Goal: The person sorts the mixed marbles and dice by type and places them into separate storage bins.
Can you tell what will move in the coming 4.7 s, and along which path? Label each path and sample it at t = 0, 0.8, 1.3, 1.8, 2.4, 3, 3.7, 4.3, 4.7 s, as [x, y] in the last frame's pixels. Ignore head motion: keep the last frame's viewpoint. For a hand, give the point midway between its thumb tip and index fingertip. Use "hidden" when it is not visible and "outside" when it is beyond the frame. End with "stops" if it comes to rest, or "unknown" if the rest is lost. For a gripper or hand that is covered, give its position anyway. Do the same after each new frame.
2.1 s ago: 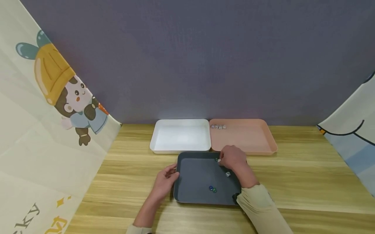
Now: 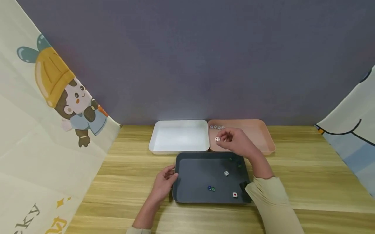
white die: [217, 139] [226, 124] [230, 123] [229, 126] stops
right hand: [220, 142] [228, 123] [234, 127] [237, 130] [233, 130] [234, 131] [239, 122] [220, 147] [220, 155]

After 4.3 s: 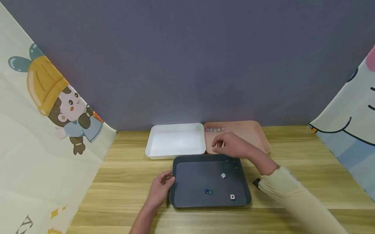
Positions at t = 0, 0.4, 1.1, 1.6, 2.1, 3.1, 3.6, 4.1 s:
white die: [223, 175] [223, 175] [223, 175] [222, 175] [216, 173] [207, 156] [212, 151] [214, 153]
right hand: [215, 149] [215, 157] [226, 175] [226, 177] [219, 175] [209, 159] [214, 154] [216, 156]

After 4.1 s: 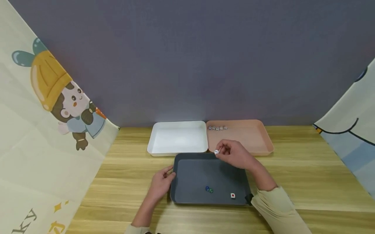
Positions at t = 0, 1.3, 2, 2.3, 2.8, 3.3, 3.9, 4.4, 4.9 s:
white die: [216, 151] [222, 136] [231, 120] [234, 118] [232, 121] [229, 125] stops
right hand: [218, 155] [224, 139] [233, 121] [236, 120] [236, 122] [233, 127] [233, 128] [232, 128] [217, 129]

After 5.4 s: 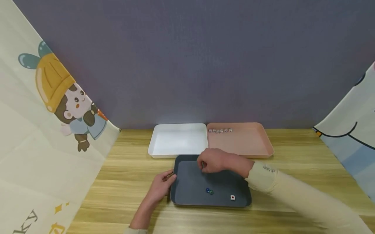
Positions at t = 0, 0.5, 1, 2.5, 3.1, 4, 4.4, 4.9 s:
white die: [233, 197] [233, 197] [233, 197] [226, 180] [224, 160] [225, 128] [227, 121] [236, 122]
right hand: [203, 171] [225, 191] [238, 195] [229, 183] [227, 164] [227, 130] [229, 123] [239, 123]

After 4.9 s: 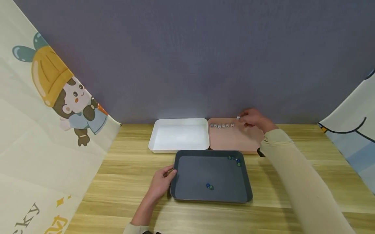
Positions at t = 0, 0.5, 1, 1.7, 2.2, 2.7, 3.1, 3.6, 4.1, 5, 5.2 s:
white die: [238, 118] [237, 122] stops
left hand: [177, 170] [177, 169] [177, 170] [176, 170] [176, 170] [176, 169] [176, 171] [176, 170] [177, 170] [210, 174] [212, 182]
right hand: [241, 119] [247, 125] [245, 128] [246, 127] [239, 125] [252, 145] [250, 162] [245, 172] stops

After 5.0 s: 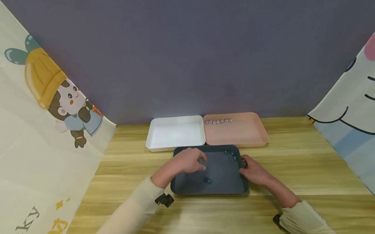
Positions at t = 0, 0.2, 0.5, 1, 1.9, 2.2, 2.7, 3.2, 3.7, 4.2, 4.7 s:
blue marble: [206, 179] [206, 179] [207, 179] [207, 177] [202, 154] [197, 151] [187, 126] hidden hidden hidden hidden
left hand: [207, 168] [210, 175] [209, 183] [210, 180] [207, 157] [201, 154] [191, 128] [196, 113] [198, 118] [198, 121] [199, 121]

